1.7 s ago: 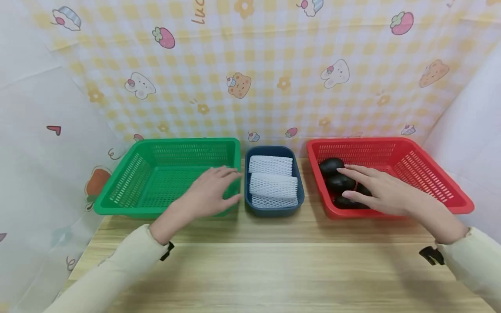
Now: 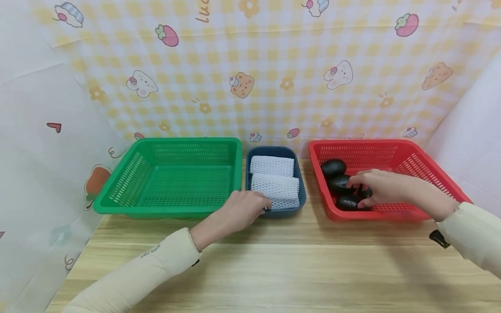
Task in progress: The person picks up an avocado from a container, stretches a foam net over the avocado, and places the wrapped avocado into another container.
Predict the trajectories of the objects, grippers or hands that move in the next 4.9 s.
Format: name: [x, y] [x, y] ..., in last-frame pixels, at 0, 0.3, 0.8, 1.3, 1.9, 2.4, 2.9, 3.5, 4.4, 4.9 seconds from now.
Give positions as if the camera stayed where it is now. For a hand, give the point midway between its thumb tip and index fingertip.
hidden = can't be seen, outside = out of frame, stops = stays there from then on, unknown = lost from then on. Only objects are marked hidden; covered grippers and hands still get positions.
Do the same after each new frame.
dark avocado: [349, 203] [350, 203] [349, 203] [349, 202] [350, 202] [351, 197] [355, 188] [355, 183] [344, 182] [336, 181]
right hand: [352, 200] [350, 201] [349, 207] [348, 208] [348, 209] [350, 203] [353, 194] [352, 188] [343, 187] [334, 189]

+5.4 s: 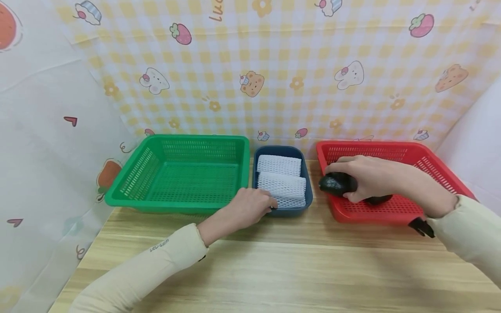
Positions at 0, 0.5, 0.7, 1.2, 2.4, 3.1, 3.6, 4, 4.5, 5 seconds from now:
dark avocado: [337, 183] [329, 187] [324, 191] [316, 197] [301, 217] [296, 226] [293, 235] stops
left hand: [271, 210] [270, 211] [270, 211] [271, 211] [270, 210] [270, 210] [270, 210] [270, 210] [279, 195] [283, 187]
right hand: [335, 190] [325, 194] [320, 197] [312, 201] [297, 220] [294, 229] [292, 239] [291, 241] stops

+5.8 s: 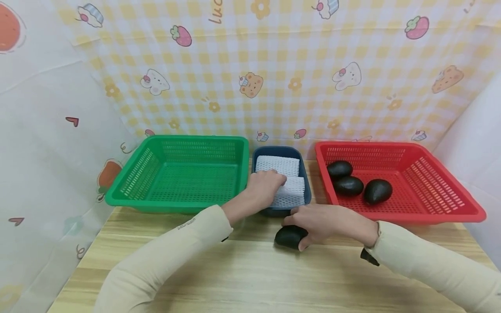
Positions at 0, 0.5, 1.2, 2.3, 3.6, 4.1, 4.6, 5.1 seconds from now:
white foam net sleeve: [287, 186] [284, 184] [278, 174] [278, 173] [280, 171] [277, 175] [272, 178] [274, 182]
left hand: [277, 188] [274, 180] [264, 171] [263, 174] [250, 167] [246, 165] [239, 161] [241, 164]
right hand: [290, 242] [290, 242] [291, 240] [294, 185] [299, 172] [300, 179] [301, 195] [302, 198]

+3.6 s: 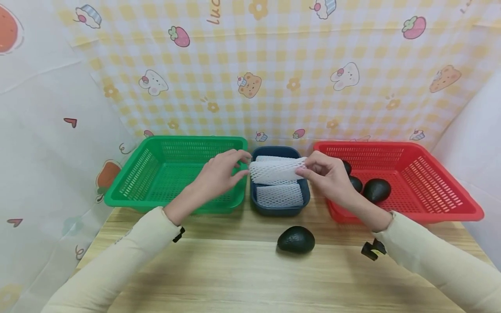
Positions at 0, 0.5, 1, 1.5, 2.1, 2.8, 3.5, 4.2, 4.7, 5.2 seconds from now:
dark avocado: [296, 240] [296, 240] [296, 240] [296, 240] [296, 240] [295, 240] [299, 228] [325, 186] [311, 179] [301, 181]
white foam net sleeve: [278, 171] [275, 175] [270, 178] [273, 182] [267, 178] [269, 179] [269, 180] [269, 180] [271, 180] [274, 181]
left hand: [248, 167] [245, 166] [238, 161] [239, 164] [238, 167] [240, 170] [239, 171] [239, 171] [241, 173] [243, 174]
right hand: [297, 172] [299, 179] [299, 194] [300, 198] [298, 219] [296, 243] [300, 231] [323, 192] [309, 183] [299, 181]

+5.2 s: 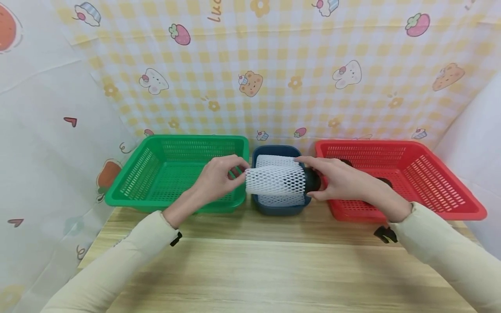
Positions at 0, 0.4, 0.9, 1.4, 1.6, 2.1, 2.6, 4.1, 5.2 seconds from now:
dark avocado: [303, 180] [303, 180] [301, 181] [299, 181] [298, 180] [295, 180] [291, 180] [280, 177] [276, 177]
left hand: [245, 173] [244, 174] [271, 179] [278, 181] [278, 181] [276, 181] [276, 180] [277, 178] [278, 177]
right hand: [301, 180] [299, 182] [298, 182] [297, 182] [296, 181] [301, 182] [300, 182] [293, 179] [287, 169]

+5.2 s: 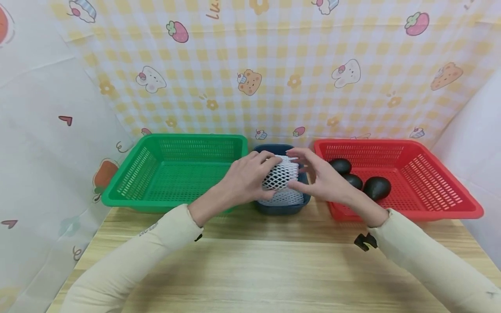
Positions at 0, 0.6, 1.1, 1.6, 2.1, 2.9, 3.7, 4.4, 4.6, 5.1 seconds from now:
dark avocado: [276, 177] [275, 177] [274, 176] [274, 175] [276, 175] [274, 175] [271, 177] [257, 175] [247, 173] [229, 167]
white foam net sleeve: [280, 176] [280, 176] [280, 176] [279, 175] [281, 175] [280, 175] [279, 177] [264, 175] [255, 173] [236, 168]
left hand: [277, 176] [280, 176] [277, 177] [262, 177] [252, 180] [254, 180] [273, 179] [257, 174] [247, 171] [227, 168]
right hand: [286, 168] [280, 175] [281, 175] [285, 176] [289, 176] [287, 176] [281, 177] [295, 184] [305, 185] [324, 191]

